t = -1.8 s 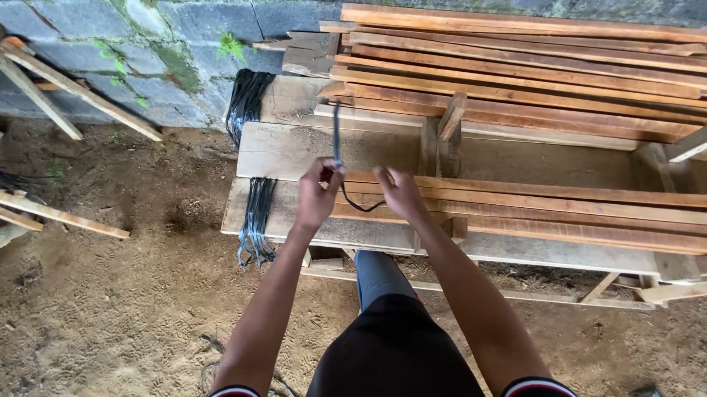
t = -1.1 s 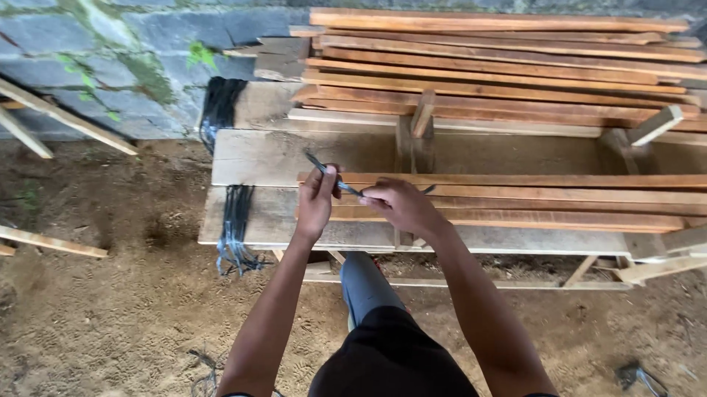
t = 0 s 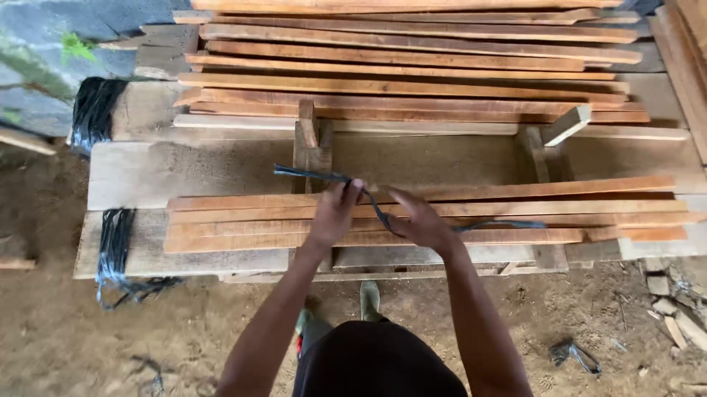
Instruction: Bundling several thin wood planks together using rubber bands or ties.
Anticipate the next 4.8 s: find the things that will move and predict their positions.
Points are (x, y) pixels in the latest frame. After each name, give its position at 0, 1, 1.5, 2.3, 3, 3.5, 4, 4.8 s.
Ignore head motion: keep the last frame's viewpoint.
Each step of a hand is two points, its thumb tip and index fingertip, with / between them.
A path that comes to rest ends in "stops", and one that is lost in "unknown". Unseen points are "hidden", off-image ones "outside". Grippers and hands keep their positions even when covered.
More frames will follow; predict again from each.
black rubber tie strip: (387, 221) (399, 189) (398, 194) (385, 188) (377, 189) (367, 179) (358, 242) (358, 225)
left hand: (357, 179)/(364, 197) (374, 209)/(360, 191) (372, 210)/(361, 194) (369, 220)/(362, 220) (369, 253)/(361, 241) (356, 260)/(363, 248) (353, 271)/(363, 266) (347, 251)/(358, 248)
right hand: (383, 217)/(381, 185) (376, 181)/(382, 187) (373, 189)/(379, 193) (359, 189)/(358, 178) (358, 191)/(362, 194) (358, 173)/(354, 174) (352, 206)/(354, 209) (354, 185)/(345, 193)

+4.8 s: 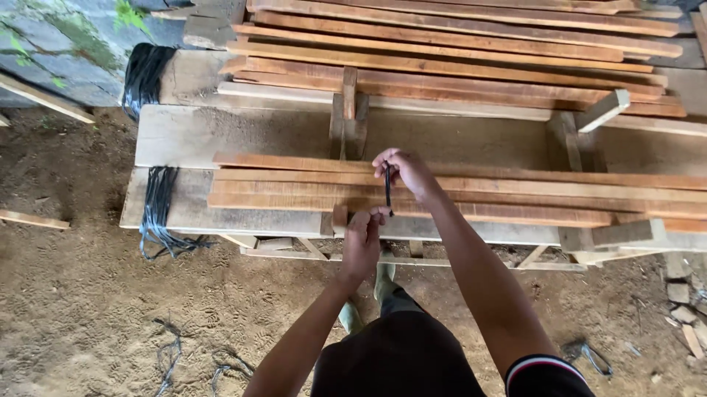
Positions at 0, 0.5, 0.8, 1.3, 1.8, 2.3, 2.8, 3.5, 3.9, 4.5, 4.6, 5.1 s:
black rubber tie strip: (388, 193) (376, 174) (373, 177) (379, 172) (386, 173) (385, 166) (377, 173) (380, 164) (381, 166) (390, 169) (388, 172) (378, 174)
left hand: (376, 216)/(388, 214) (373, 128)/(386, 130) (368, 128)/(381, 122) (370, 116)/(364, 92) (375, 157)/(376, 158) (380, 160)/(375, 161) (370, 160)/(368, 160) (378, 156)/(376, 156) (380, 157)/(379, 158) (386, 167)/(387, 177) (382, 166)/(385, 172) (387, 164)/(385, 184)
right hand: (386, 156)/(377, 163) (381, 161)/(382, 157) (381, 167)/(377, 164) (379, 165)/(374, 169) (391, 151)/(387, 159) (393, 147)/(393, 164) (410, 143)/(405, 155) (388, 157)/(389, 149) (391, 157)/(389, 150) (400, 150)/(398, 155) (399, 154)/(396, 157) (385, 166)/(381, 165)

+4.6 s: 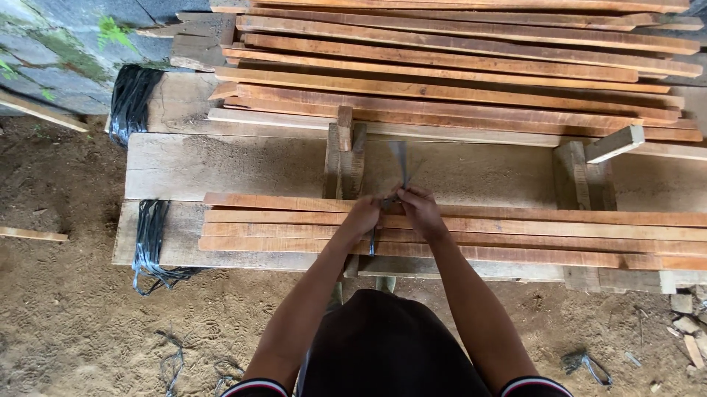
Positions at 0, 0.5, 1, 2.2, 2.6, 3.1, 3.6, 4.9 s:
black rubber tie strip: (387, 205) (376, 213) (381, 210) (373, 203) (376, 206) (375, 210) (377, 214) (376, 215)
left hand: (381, 197)/(384, 201) (385, 206)/(384, 223) (381, 194)/(382, 195) (361, 183)/(361, 193) (362, 179)/(371, 189) (368, 192)/(369, 203) (374, 198)/(373, 209) (370, 187)/(369, 202)
right hand: (399, 188)/(395, 192) (384, 202)/(380, 201) (385, 200)/(386, 194) (375, 169)/(382, 176) (389, 158)/(387, 167) (382, 165)/(386, 172) (369, 170)/(384, 178) (391, 173)/(387, 180)

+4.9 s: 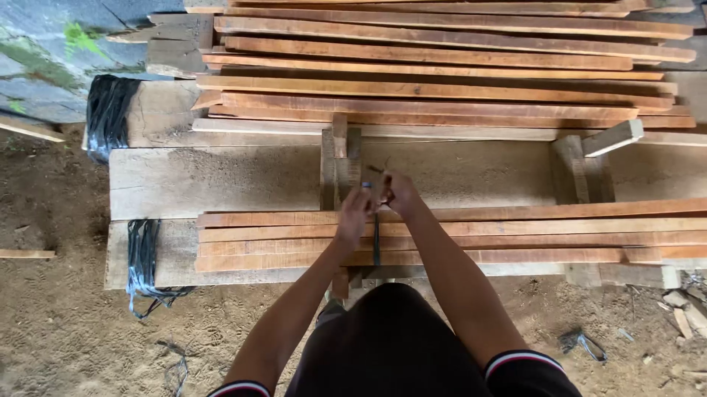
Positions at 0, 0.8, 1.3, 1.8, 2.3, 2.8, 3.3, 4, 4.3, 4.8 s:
left hand: (368, 189)/(369, 204) (369, 203)/(380, 214) (369, 191)/(380, 203) (366, 215)/(369, 225) (355, 193)/(366, 200) (362, 208)/(365, 227) (357, 202)/(358, 218) (361, 202)/(371, 211) (360, 210)/(369, 213) (355, 201)/(363, 205)
right hand: (387, 171)/(384, 178) (380, 186)/(380, 178) (373, 163)/(387, 171) (367, 174)/(368, 181) (366, 180)/(372, 182) (366, 167)/(369, 175) (365, 183)/(365, 193) (371, 165)/(368, 175) (365, 178)/(365, 179) (363, 168)/(371, 177)

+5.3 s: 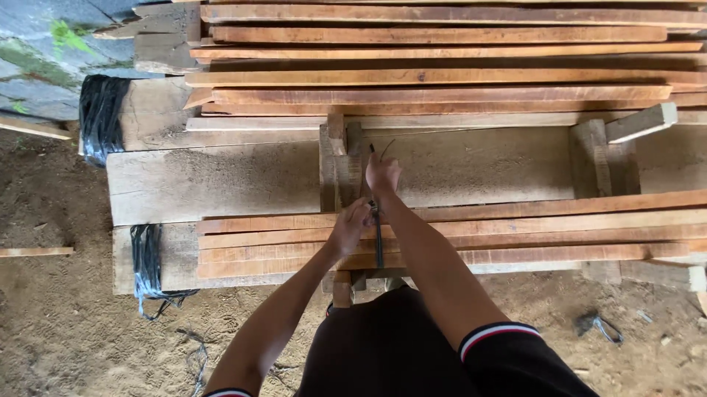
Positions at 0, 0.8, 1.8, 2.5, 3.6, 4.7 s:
left hand: (366, 207)/(377, 206) (368, 214)/(374, 224) (364, 185)/(372, 195) (377, 217)/(376, 221) (386, 203)/(385, 206) (393, 213)/(385, 209)
right hand: (375, 160)/(374, 173) (375, 165)/(375, 174) (389, 234)/(386, 219) (384, 233)/(386, 222) (398, 230)/(392, 226) (383, 202)/(385, 178)

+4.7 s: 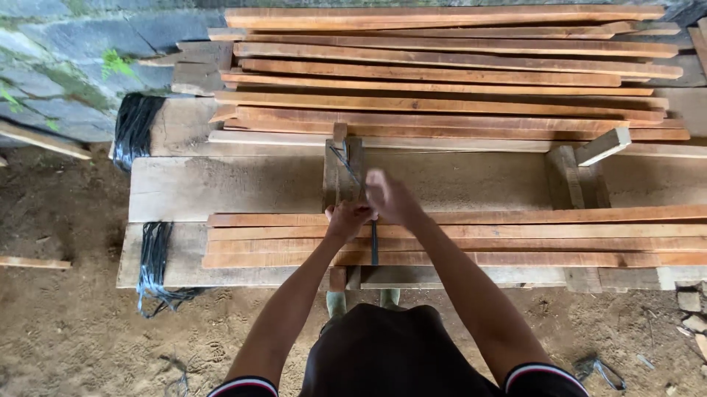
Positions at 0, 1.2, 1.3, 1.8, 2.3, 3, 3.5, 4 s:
left hand: (377, 211)/(371, 209) (372, 217)/(358, 206) (372, 218)/(358, 208) (371, 217)/(357, 217) (370, 216)/(353, 216) (369, 214)/(369, 210) (374, 217)/(370, 213) (372, 218)/(368, 221)
right hand: (366, 191)/(369, 171) (377, 221)/(372, 209) (377, 221)/(372, 210) (376, 219)/(373, 212) (375, 214)/(375, 212) (369, 206)/(380, 216) (371, 209)/(376, 216) (377, 204)/(380, 201)

